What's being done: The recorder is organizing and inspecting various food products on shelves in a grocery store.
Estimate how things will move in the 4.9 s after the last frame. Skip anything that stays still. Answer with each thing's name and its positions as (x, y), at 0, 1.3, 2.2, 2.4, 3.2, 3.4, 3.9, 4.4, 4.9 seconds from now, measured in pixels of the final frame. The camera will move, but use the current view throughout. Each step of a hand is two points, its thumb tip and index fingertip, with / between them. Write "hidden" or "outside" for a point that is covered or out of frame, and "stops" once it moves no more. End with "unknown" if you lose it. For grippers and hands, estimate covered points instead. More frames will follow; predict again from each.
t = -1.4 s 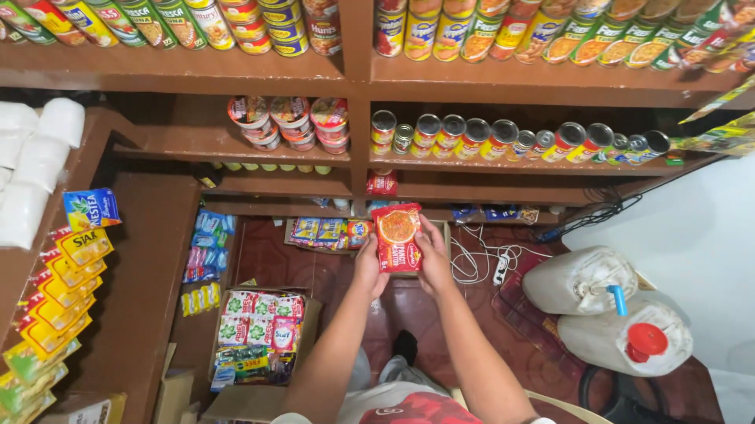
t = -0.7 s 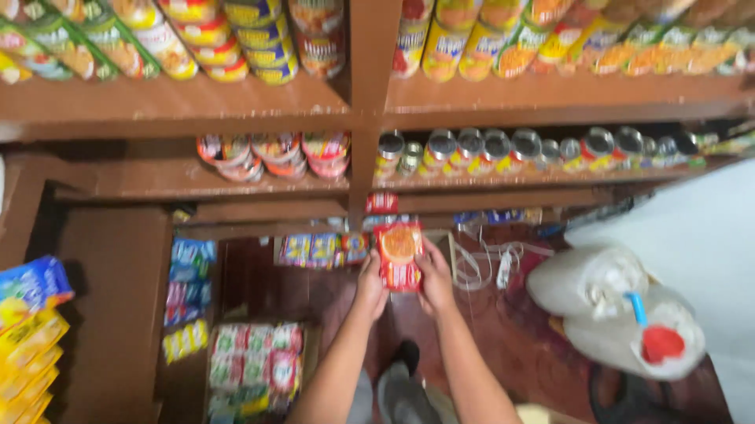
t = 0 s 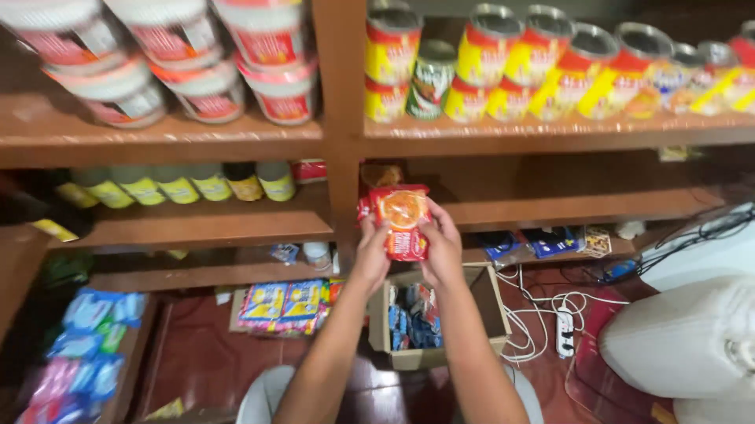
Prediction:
red Pancit Canton noodle packs: (402, 223) (381, 200) (383, 198) (383, 199) (381, 196) (384, 176) stops
left hand: (383, 223)/(383, 209) (357, 216)/(352, 196) (350, 212)/(353, 195) (352, 216)/(354, 197) (349, 217)/(349, 196) (350, 227)/(337, 201) (383, 269)/(378, 257) (244, 163)/(259, 148) unknown
right hand: (421, 226)/(423, 202) (398, 204)/(400, 175) (408, 202)/(406, 181) (409, 207)/(402, 182) (407, 212)/(411, 186) (411, 218)/(411, 191) (403, 240)/(412, 212) (483, 131)/(417, 127) unknown

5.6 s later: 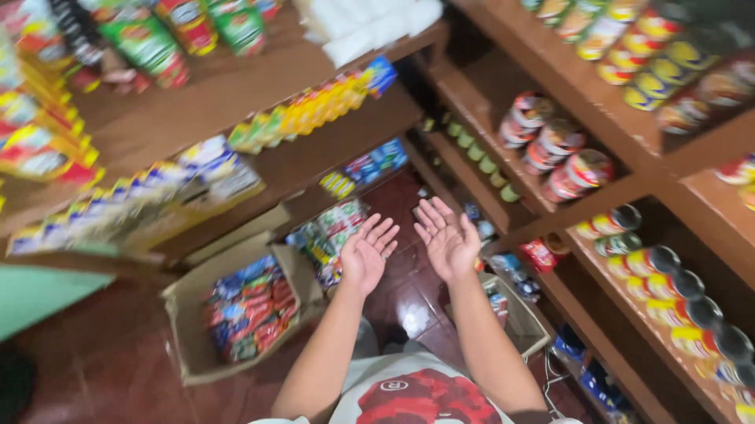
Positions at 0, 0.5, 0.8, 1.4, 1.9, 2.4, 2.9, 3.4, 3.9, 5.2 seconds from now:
left hand: (358, 230)/(377, 217) (198, 310)/(219, 283) (64, 404)/(93, 363) outside/(40, 403) outside outside/(5, 365) (39, 366)/(83, 349) (77, 377)/(122, 363) (161, 351)/(190, 344) (259, 315)/(263, 307)
right hand: (465, 213)/(435, 199) (344, 247)/(310, 239) (272, 291)/(239, 285) (236, 316)/(199, 311) (185, 301)/(146, 298) (170, 305)/(133, 299) (229, 369)/(203, 342) (233, 398)/(212, 373) (241, 388)/(234, 368) (274, 312)/(278, 308)

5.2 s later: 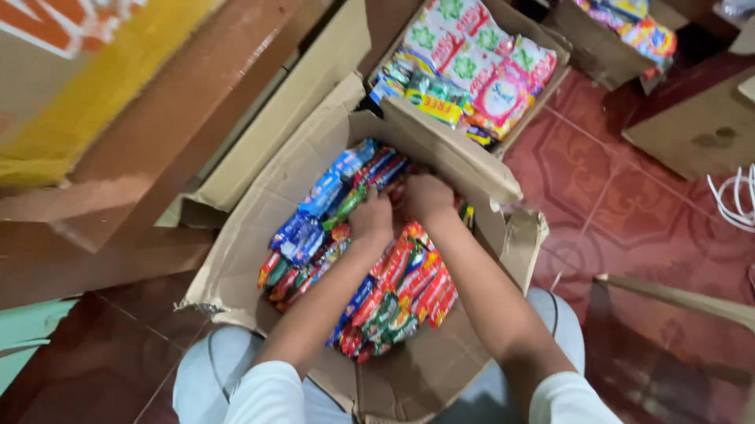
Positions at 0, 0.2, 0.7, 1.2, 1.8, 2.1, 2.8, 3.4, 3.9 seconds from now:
red Pancit Canton noodle packs: hidden hidden (388, 193) (370, 205) (340, 198) (338, 195) (344, 209) (350, 202) (372, 235)
left hand: (386, 217)/(384, 202) (383, 214)/(382, 202) (360, 204)/(361, 202) (340, 249)/(325, 220) (291, 197)/(310, 203) (288, 198)/(292, 203) (281, 190)/(293, 195) (282, 181)/(299, 185) (307, 201)/(370, 198)
right hand: (410, 202)/(411, 194) (405, 196)/(406, 190) (396, 153)/(423, 156) (372, 200)/(373, 148) (394, 150)/(367, 157) (395, 147)/(388, 169) (395, 154)/(384, 184) (410, 150)/(407, 176) (427, 168)/(376, 198)

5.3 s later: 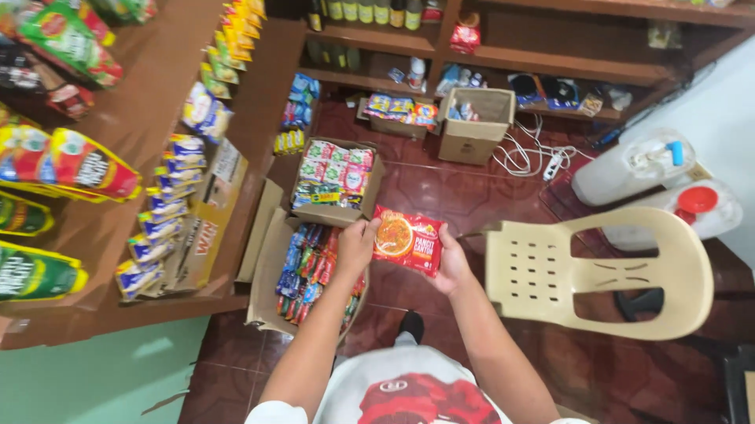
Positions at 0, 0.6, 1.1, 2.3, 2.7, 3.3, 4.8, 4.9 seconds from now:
red Pancit Canton noodle packs: (407, 240) (515, 215) (550, 203) (503, 98) (532, 65) (558, 31) outside outside
left hand: (376, 220)/(372, 235) (458, 203)/(481, 206) (511, 171)/(543, 175) (479, 71)/(505, 78) (511, 38)/(533, 46) (528, 10)/(540, 17) outside outside
right hand: (446, 222)/(416, 218) (565, 221)/(529, 205) (609, 210)/(575, 202) (547, 86)/(526, 78) (571, 51)/(550, 47) (583, 17)/(573, 15) outside outside

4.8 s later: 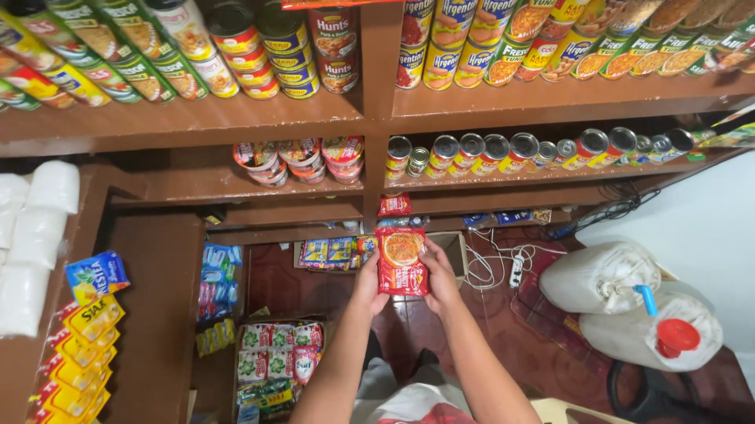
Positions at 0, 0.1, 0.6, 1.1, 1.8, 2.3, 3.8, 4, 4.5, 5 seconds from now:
red Pancit Canton noodle packs: (402, 261) (404, 258) (419, 228) (417, 225) (411, 232) (413, 227) (415, 219) (415, 220) (415, 212) (415, 212)
left hand: (377, 246)/(395, 243) (379, 253)/(395, 250) (397, 234)/(403, 234) (405, 228)/(399, 213) (403, 225)/(390, 206) (403, 223)/(392, 204) (405, 221)/(390, 199) (405, 222)/(391, 198) (403, 233)/(381, 220) (408, 240)/(406, 234)
right hand: (422, 253)/(421, 239) (423, 254)/(423, 241) (427, 236)/(428, 222) (422, 215)/(426, 201) (409, 206)/(415, 193) (415, 200)/(421, 185) (408, 213)/(416, 195) (408, 217)/(418, 193) (420, 215)/(429, 195) (441, 237)/(433, 225)

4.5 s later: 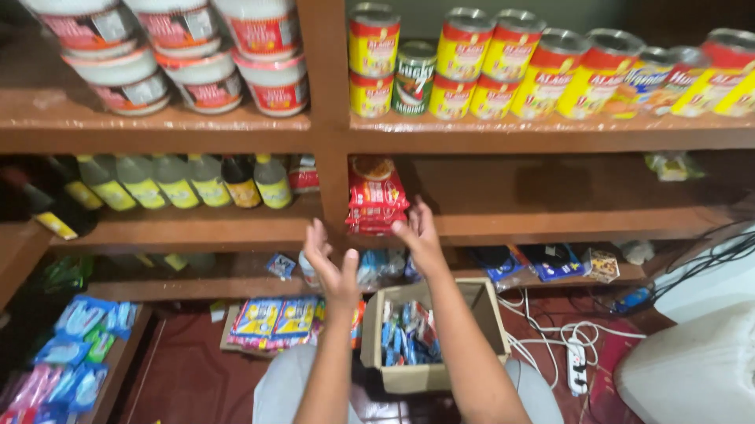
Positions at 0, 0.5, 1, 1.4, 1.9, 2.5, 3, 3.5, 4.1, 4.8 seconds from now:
left hand: (359, 252)/(316, 225) (374, 278)/(371, 267) (353, 276)/(384, 257) (136, 2)/(331, 16) unknown
right hand: (396, 224)/(415, 195) (438, 267)/(422, 248) (464, 272)/(433, 245) (718, 4)/(507, 44) unknown

